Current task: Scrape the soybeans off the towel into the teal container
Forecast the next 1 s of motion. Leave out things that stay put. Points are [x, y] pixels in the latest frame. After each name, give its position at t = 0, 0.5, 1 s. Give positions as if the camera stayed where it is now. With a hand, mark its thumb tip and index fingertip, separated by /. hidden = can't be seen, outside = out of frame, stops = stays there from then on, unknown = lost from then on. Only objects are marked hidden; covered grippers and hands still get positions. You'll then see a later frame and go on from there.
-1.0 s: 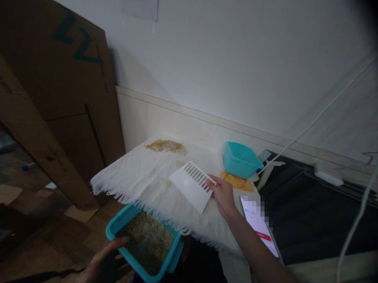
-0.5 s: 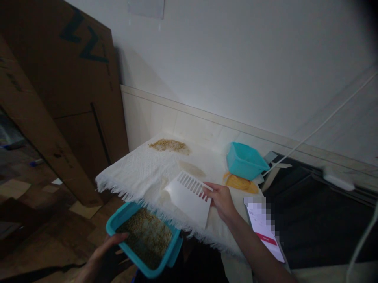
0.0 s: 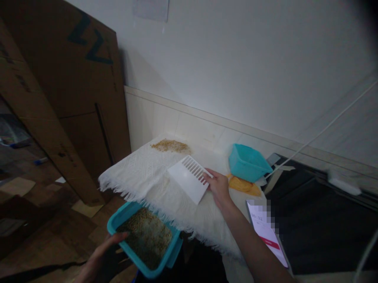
white slotted plastic scraper: [190, 178] [189, 177] [179, 170]
right hand: [201, 173]/[201, 169] [201, 171]/[200, 167] [189, 164]/[189, 161]

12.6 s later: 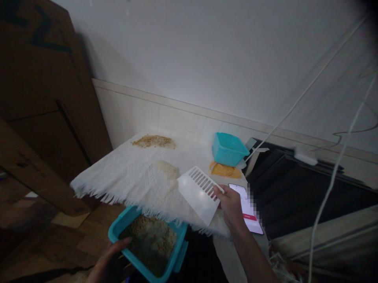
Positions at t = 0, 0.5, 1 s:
white slotted plastic scraper: [200, 194] [194, 194] [183, 197]
right hand: [212, 183]/[211, 192] [208, 184]/[208, 192] [197, 183]/[198, 191]

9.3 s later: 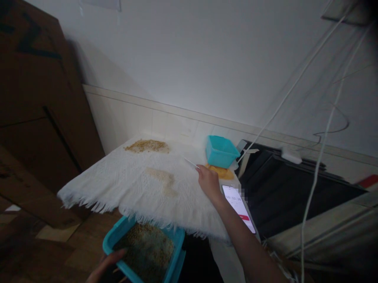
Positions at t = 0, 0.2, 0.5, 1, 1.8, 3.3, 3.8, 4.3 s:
white slotted plastic scraper: [190, 163] [182, 172] [176, 195] [200, 194] [186, 220] [178, 211] [181, 184] [174, 184]
teal container with soybeans: hidden hidden [145, 251] [144, 251] [143, 250] hidden [137, 246] [136, 247]
right hand: [199, 168]/[195, 168] [194, 181]/[189, 180] [192, 208]/[184, 203] [214, 187]/[214, 182] [198, 205]/[196, 200] [193, 195]/[192, 190] [191, 175]/[191, 171] [184, 175]/[184, 170]

